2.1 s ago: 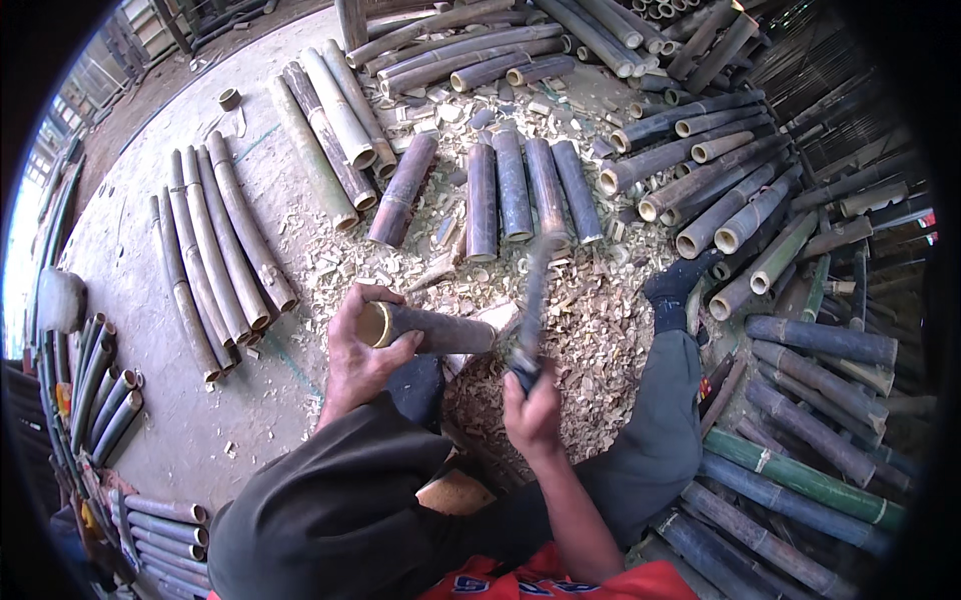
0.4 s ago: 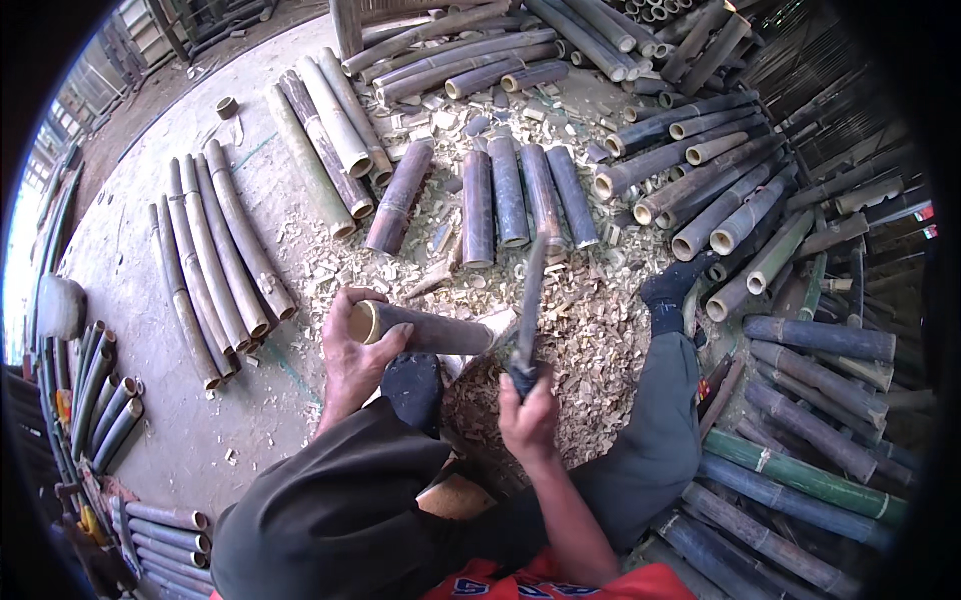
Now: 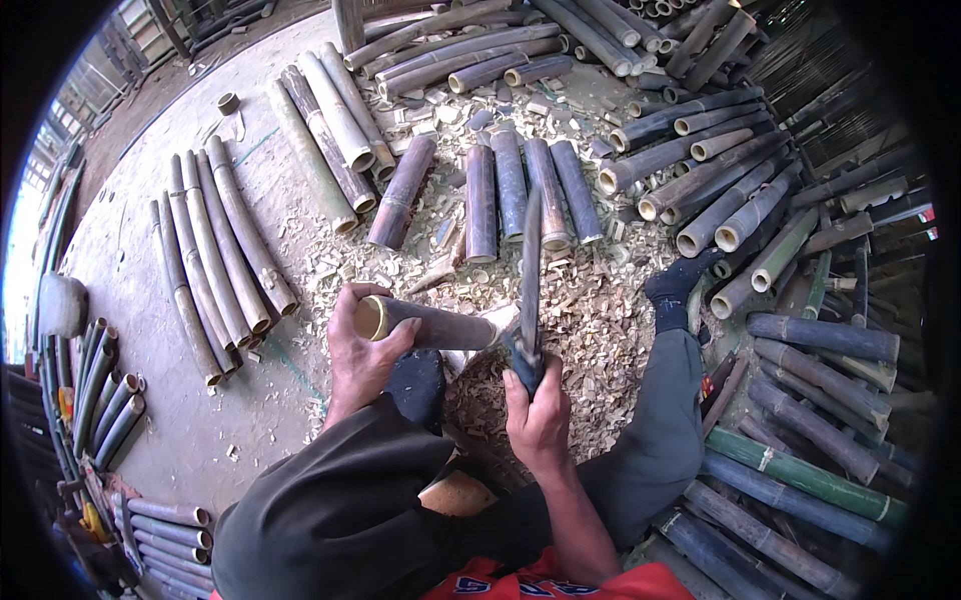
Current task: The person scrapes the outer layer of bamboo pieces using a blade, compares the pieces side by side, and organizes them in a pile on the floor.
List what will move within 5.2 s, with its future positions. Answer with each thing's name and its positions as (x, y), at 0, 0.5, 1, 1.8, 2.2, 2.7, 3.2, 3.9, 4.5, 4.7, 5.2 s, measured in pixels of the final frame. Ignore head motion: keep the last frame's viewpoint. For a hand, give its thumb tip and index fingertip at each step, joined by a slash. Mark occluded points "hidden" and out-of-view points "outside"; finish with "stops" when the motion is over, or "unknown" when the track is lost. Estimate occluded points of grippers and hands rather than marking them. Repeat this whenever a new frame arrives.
dark-handled machete: (530, 285) (513, 313) (493, 312) (496, 330) (501, 337) (495, 317) (518, 309) (504, 303) (512, 299) (496, 322) (496, 315)
left hand: (414, 320)/(386, 295) (416, 332)/(391, 298) (397, 343)/(376, 306) (414, 345)/(396, 305) (412, 337)/(393, 300) (412, 334)/(388, 295) (403, 332)/(377, 302) (409, 327)/(385, 297) (400, 360)/(384, 312) (406, 359)/(389, 311) (399, 367)/(391, 321)

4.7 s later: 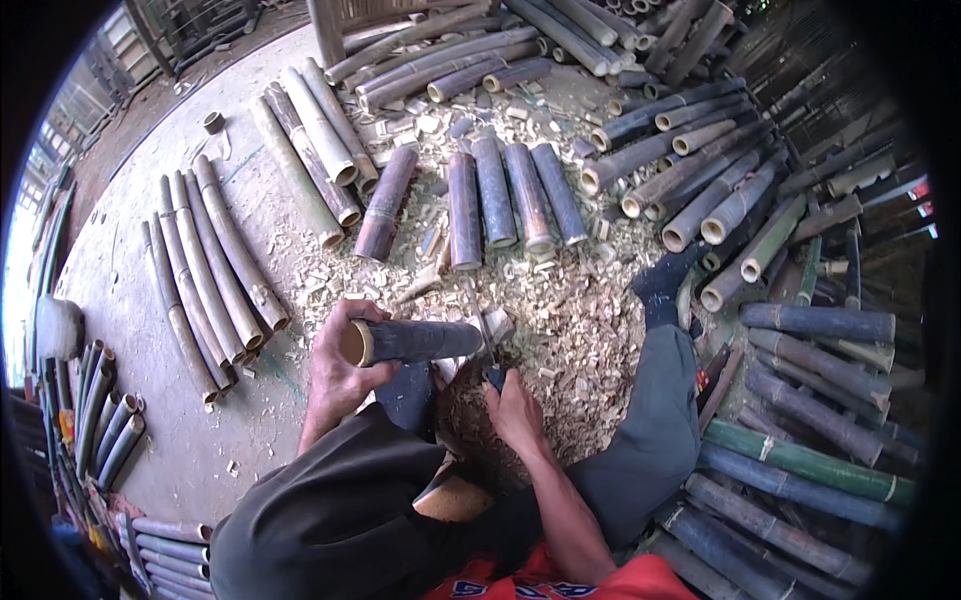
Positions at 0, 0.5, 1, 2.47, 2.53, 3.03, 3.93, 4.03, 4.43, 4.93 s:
dark-handled machete: (483, 327) (483, 320) (483, 320) (502, 324) (501, 324) (483, 343) (509, 317) (515, 318) (510, 334) (507, 334)
blue-gray bamboo tube: (411, 340) (411, 344) (404, 337) (402, 340) (401, 340) (406, 348) (425, 314) (413, 304) (445, 259) (478, 99)
left hand: (394, 368)/(376, 321) (388, 376)/(378, 331) (382, 347)/(359, 310) (375, 365)/(360, 315) (365, 349)/(347, 308) (384, 357)/(362, 312) (443, 343)/(417, 300) (459, 341)/(446, 317) (453, 304)/(427, 264) (480, 273)/(477, 259)
right hand: (485, 376)/(504, 373) (493, 379)/(512, 374) (490, 386)/(508, 383) (495, 394)/(511, 389) (500, 391)/(517, 387) (482, 387)/(502, 386) (497, 379)/(510, 376) (501, 379)/(517, 374) (489, 384)/(520, 371) (484, 385)/(508, 374)

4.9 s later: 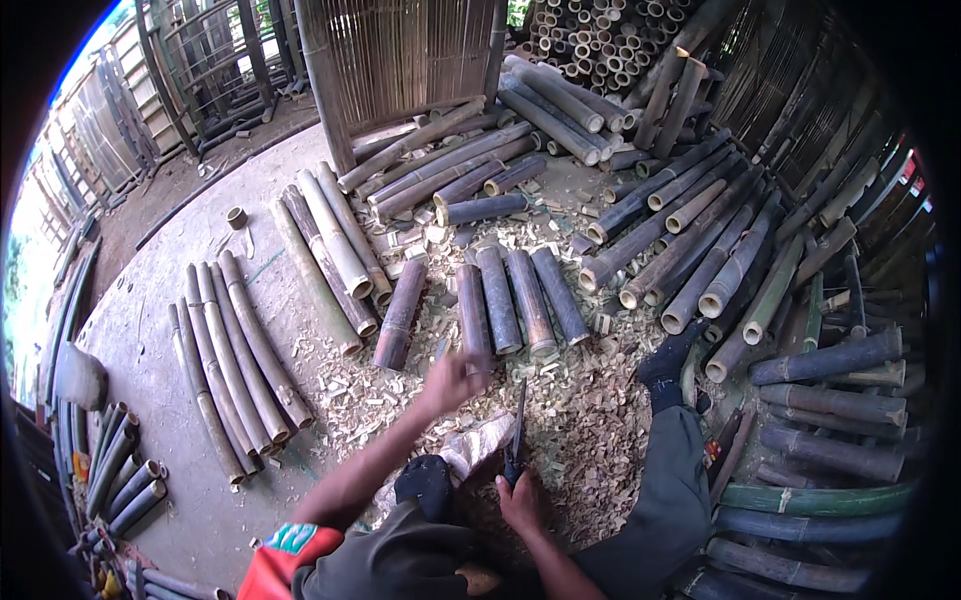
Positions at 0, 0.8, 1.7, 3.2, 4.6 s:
dark purple-brown bamboo tube: (473, 315) (473, 315) (473, 315) (473, 315) (440, 323)
gray and mauve bamboo tube: (499, 300) (499, 300) (499, 300) (471, 291) (477, 313)
blue-purple bamboo tube: (560, 295) (560, 295) (554, 297) (535, 324) (547, 317)
left hand: (488, 380)/(485, 367) (463, 453)/(457, 438) (462, 451)/(457, 438) (489, 315)/(460, 292) (445, 308)/(447, 307)
right hand: (499, 479)/(522, 467) (553, 397)/(564, 387) (558, 312)/(562, 317) (551, 333)/(529, 347) (556, 338)/(535, 333)

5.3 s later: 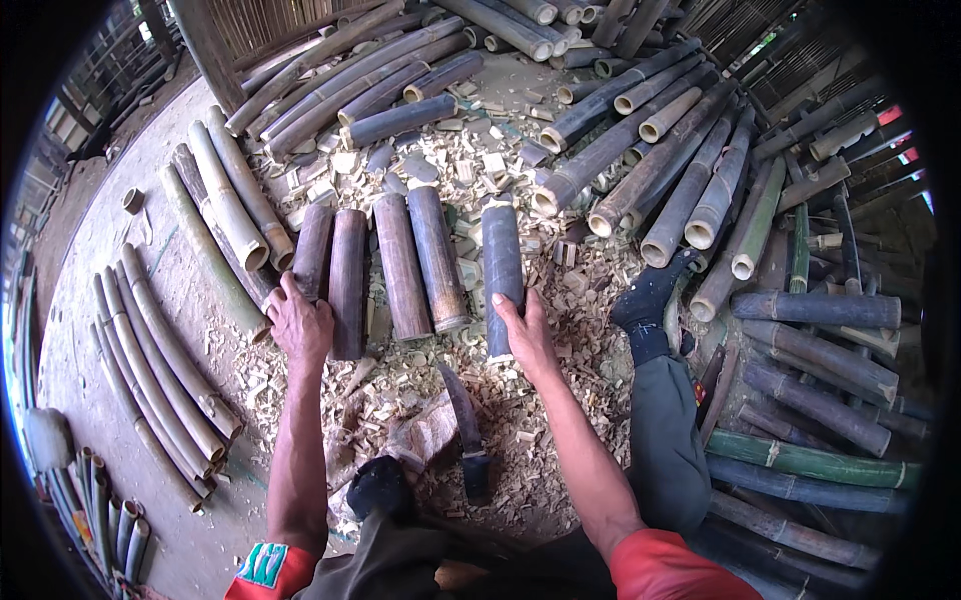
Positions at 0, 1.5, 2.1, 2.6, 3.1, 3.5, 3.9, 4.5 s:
dark purple-brown bamboo tube: (347, 283) (347, 283) (349, 282) (373, 290) (354, 317) (337, 343) (341, 365) (368, 321)
blue-purple bamboo tube: (503, 280) (515, 330) (498, 325) (496, 333) (498, 327) (469, 262) (472, 256) (504, 315)
left hand: (320, 302)/(287, 273) (319, 294)/(290, 254) (355, 301)/(332, 286) (394, 299)/(387, 292) (367, 305)/(369, 309) (338, 325)/(341, 320) (342, 339)/(346, 341) (318, 281)/(361, 280)
right hand: (497, 293)/(507, 290) (513, 332)/(521, 325) (514, 325)/(505, 323) (520, 333)/(499, 336) (509, 341)/(500, 323) (496, 272)/(499, 255) (470, 300)/(506, 272) (544, 291)/(490, 302)

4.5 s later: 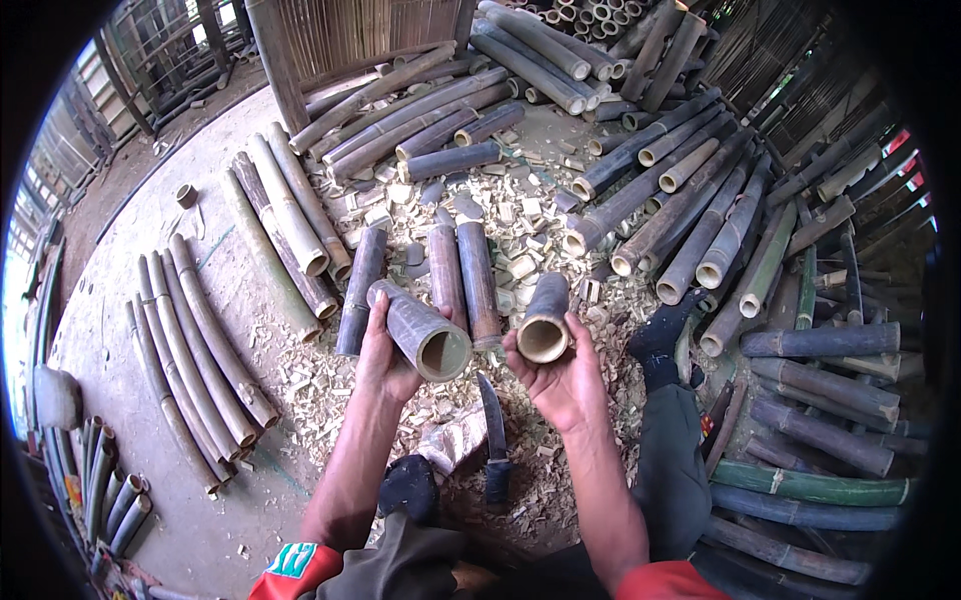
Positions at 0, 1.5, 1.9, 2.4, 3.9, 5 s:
dark-handled machete: (495, 435) (495, 435) (494, 426) (487, 431) (477, 409) (464, 424)
dark purple-brown bamboo tube: (419, 330) (411, 357) (390, 376) (390, 426) stops
left hand: (380, 289)/(415, 295) (393, 327)/(406, 332) (382, 355)/(380, 346) (357, 400)/(353, 399) (376, 417)/(359, 394) (375, 410)/(359, 399)
right hand: (572, 312)/(527, 320) (547, 329)/(560, 320) (482, 478)/(513, 455) (492, 484)/(508, 462) (483, 478)/(503, 465) (476, 478)/(495, 471)

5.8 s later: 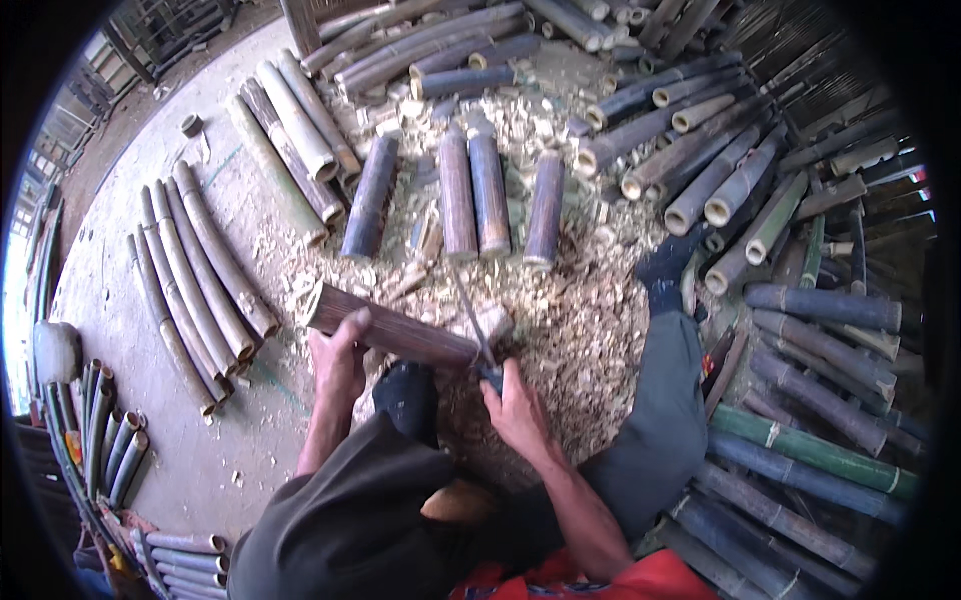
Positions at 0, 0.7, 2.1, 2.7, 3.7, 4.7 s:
dark-handled machete: (475, 325) (476, 330) (475, 317) (484, 349) (478, 317) (504, 318)
left hand: (366, 317)/(357, 301) (382, 308)/(365, 296) (375, 301)/(366, 289) (373, 320)/(363, 296) (370, 311)/(354, 281) (376, 315)/(357, 292)

